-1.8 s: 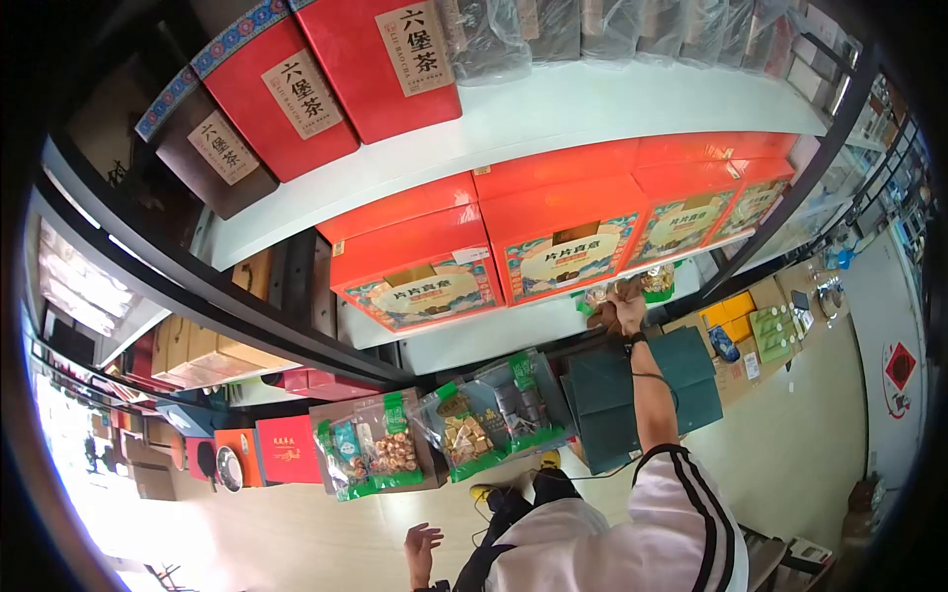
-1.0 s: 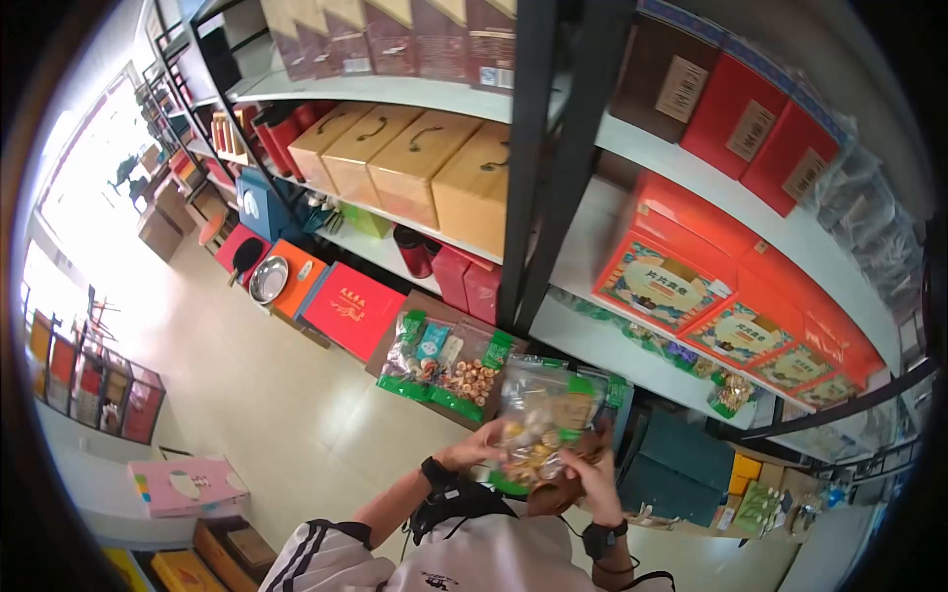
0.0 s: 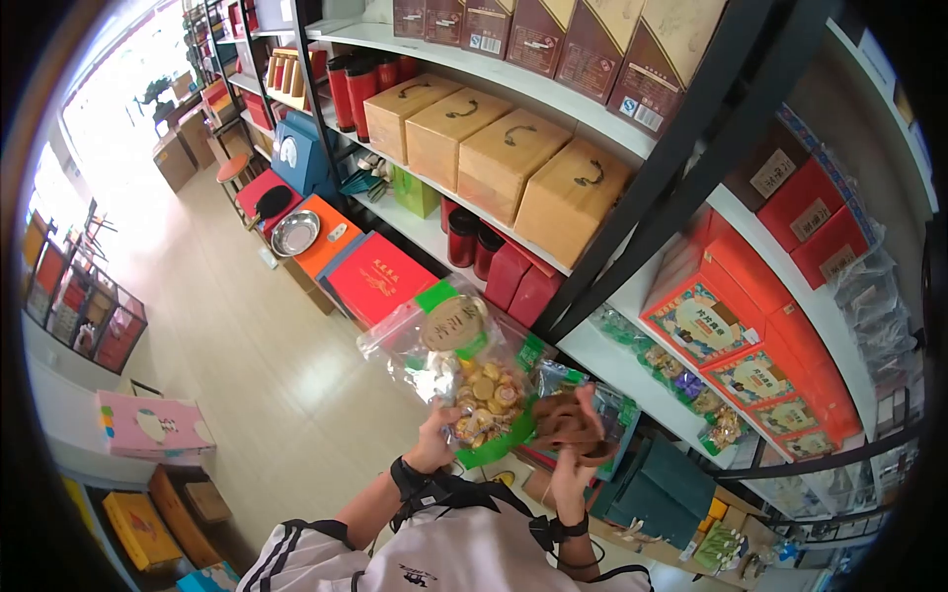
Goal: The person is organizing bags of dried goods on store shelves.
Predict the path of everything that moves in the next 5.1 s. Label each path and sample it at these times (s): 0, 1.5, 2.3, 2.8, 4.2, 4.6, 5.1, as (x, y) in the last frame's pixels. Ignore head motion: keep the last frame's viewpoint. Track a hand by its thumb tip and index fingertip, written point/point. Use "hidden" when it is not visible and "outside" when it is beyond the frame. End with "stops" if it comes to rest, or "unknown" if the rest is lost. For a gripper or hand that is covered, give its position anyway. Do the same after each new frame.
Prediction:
brown cleaning cloth: (567, 425) (599, 444) (557, 404) (526, 363) (689, 416) (688, 430) (691, 423)
green-trimmed bag of gold pieces with oval label: (465, 373) (549, 408) (520, 426) (477, 411) (447, 311) stops
green-trimmed bag of gold pieces: (721, 431) (721, 431) (721, 431) (721, 431) (721, 431) (717, 424) (711, 415)
left hand: (454, 406)/(478, 393) (514, 404)/(522, 389) (515, 447)/(527, 412) (471, 431)/(484, 408) (415, 315)/(405, 302) (422, 333)/(418, 318) (470, 314)/(476, 299)
right hand: (549, 434)/(570, 395) (576, 440)/(585, 426) (531, 407)/(574, 371) (501, 371)/(530, 346) (704, 403)/(720, 422) (703, 410)/(725, 423) (711, 404)/(707, 423)

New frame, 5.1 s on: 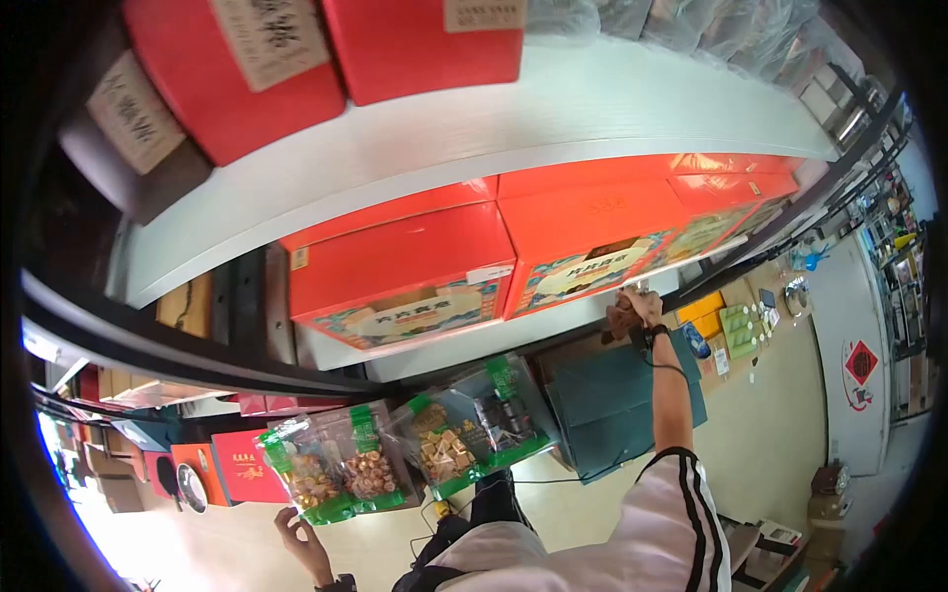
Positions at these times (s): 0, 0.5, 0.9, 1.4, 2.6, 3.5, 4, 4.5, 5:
brown cleaning cloth: (619, 321) (570, 472) outside outside outside outside outside outside outside
green-trimmed bag of gold pieces: (634, 290) (523, 412) (338, 578) outside outside outside outside outside outside
left hand: (303, 520)/(292, 509) (350, 552)/(336, 536) outside/(321, 569) outside outside outside outside outside outside
right hand: (622, 287)/(638, 300) (544, 454)/(575, 417) outside/(363, 586) outside outside outside outside outside outside

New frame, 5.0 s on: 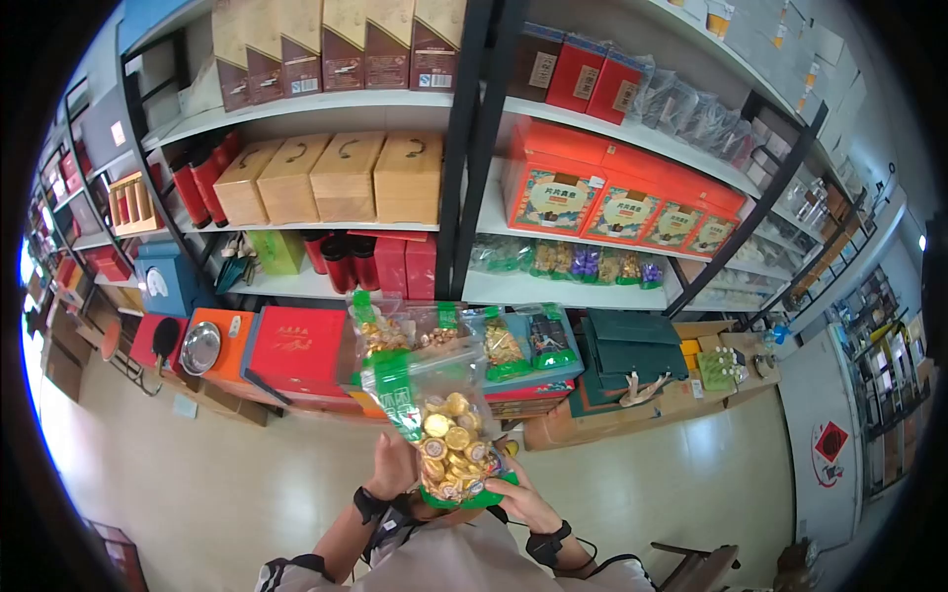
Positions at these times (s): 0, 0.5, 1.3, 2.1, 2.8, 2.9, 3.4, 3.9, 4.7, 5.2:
brown cleaning cloth: (432, 508) (459, 501) (456, 468) (431, 482) (473, 431) (498, 437) (458, 465) (480, 422) (507, 389) (506, 375)
green-trimmed bag of gold pieces: (446, 429) (416, 426) (378, 431) (431, 424) (454, 469) (459, 462) (411, 417) (312, 380) (305, 331) (302, 328)
left hand: (385, 429)/(422, 407) (402, 434)/(389, 395) (361, 423)/(373, 410) (416, 431)/(417, 414) (448, 456)/(446, 446) (447, 447)/(447, 439) (381, 402)/(407, 400) (294, 368)/(309, 365) (296, 330)/(295, 333) (294, 335)/(294, 342)
right hand: (486, 476)/(482, 450) (462, 452)/(455, 446) (461, 447)/(471, 438) (431, 484)/(420, 469) (474, 403)/(466, 394) (499, 406)/(494, 397) (461, 453)/(458, 442) (492, 413)/(489, 404) (514, 377)/(512, 371) (523, 362)/(517, 355)

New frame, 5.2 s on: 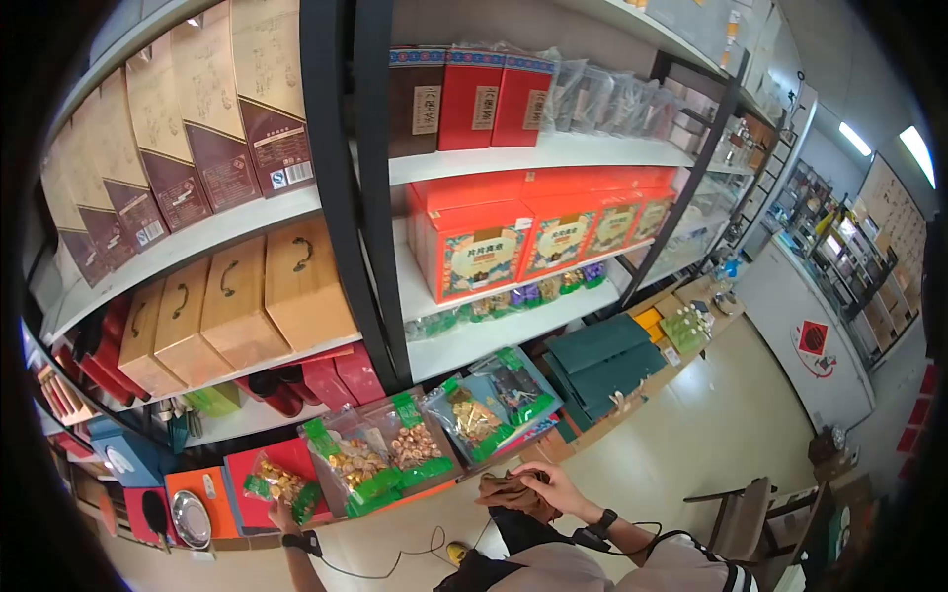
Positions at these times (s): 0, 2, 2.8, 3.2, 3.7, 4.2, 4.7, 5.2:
brown cleaning cloth: (514, 494) (619, 283) (707, 416) (659, 556) (547, 572) (470, 541) (387, 564) (387, 521)
green-trimmed bag of gold pieces: (281, 485) (300, 495) stops
green-trimmed bag of purple balls: (592, 274) hidden (693, 388) (578, 580) outside (420, 565) (333, 513) (388, 517)
left hand: (277, 489)/(281, 495) (586, 474)/(575, 478) (695, 451)/(658, 424) (605, 577)/(553, 571) outside (444, 576)/(446, 549) (360, 538)/(377, 523) (414, 546)/(393, 516)
right hand: (525, 476)/(516, 469) (610, 263)/(614, 249) (693, 413)/(685, 366) (641, 538)/(619, 505) (576, 581)/(551, 591) (513, 562)/(492, 568) (397, 587)/(383, 584) (397, 536)/(370, 518)

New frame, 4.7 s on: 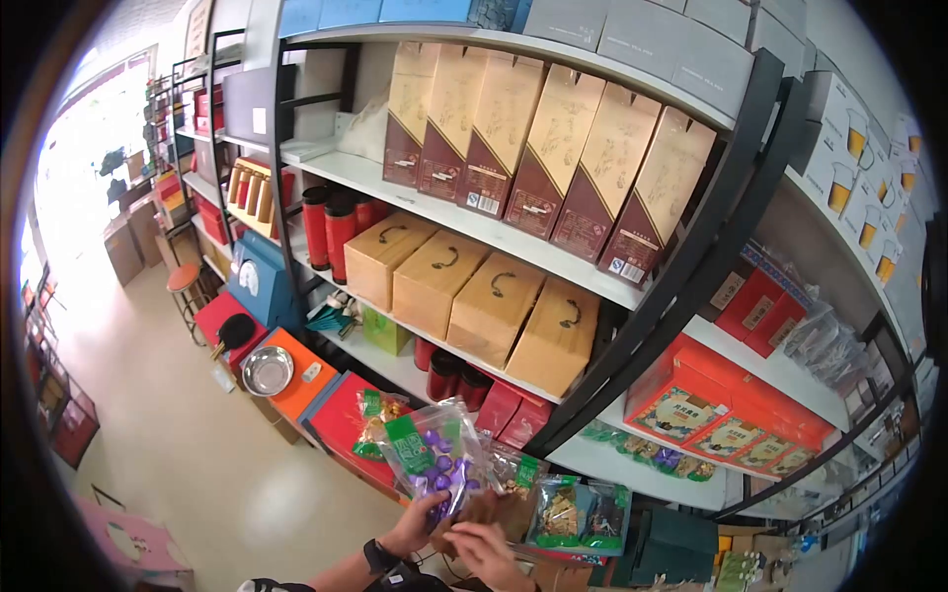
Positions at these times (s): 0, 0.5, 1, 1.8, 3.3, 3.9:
brown cleaning cloth: (477, 521) (500, 496) (568, 466) (569, 510) (432, 532) (469, 557)
green-trimmed bag of purple balls: (440, 460) (483, 494) (529, 506) (558, 490) (436, 488) (337, 405)
left hand: (439, 491)/(459, 492) (472, 527)/(478, 498) (510, 539)/(517, 509) (500, 499)/(498, 461) (431, 505)/(426, 478) (320, 402)/(327, 405)
right hand: (461, 540)/(456, 531) (492, 510)/(493, 486) (546, 483)/(571, 448) (554, 501)/(554, 490) (454, 558)/(431, 532) (494, 543)/(500, 540)

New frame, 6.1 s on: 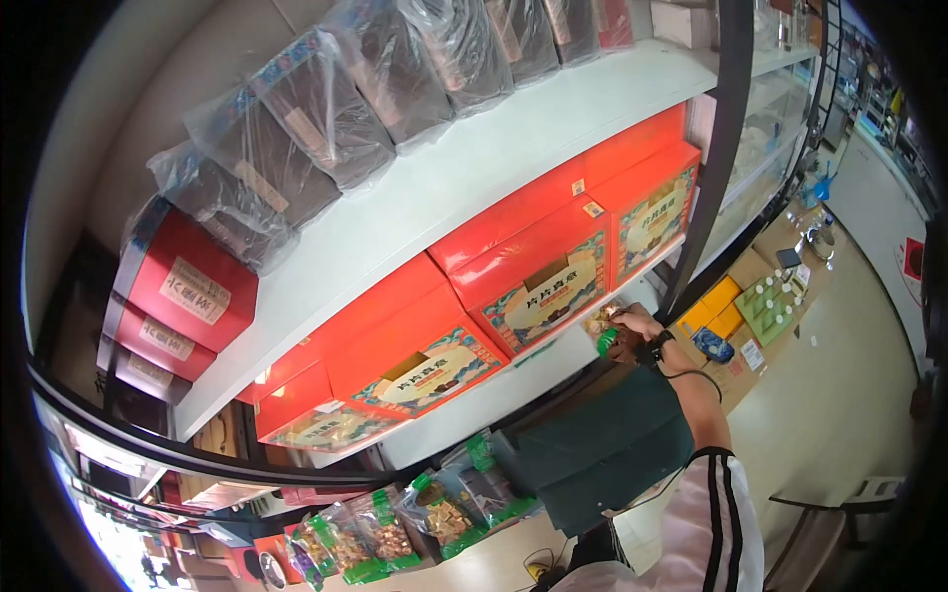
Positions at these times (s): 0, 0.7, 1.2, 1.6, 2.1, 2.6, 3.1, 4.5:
brown cleaning cloth: (630, 346) outside outside outside outside outside outside outside
green-trimmed bag of gold pieces: (604, 329) outside outside outside outside outside outside outside
left hand: outside/(396, 589) outside/(391, 579) outside outside outside outside outside outside
right hand: (619, 315)/(627, 317) outside outside outside outside outside outside outside

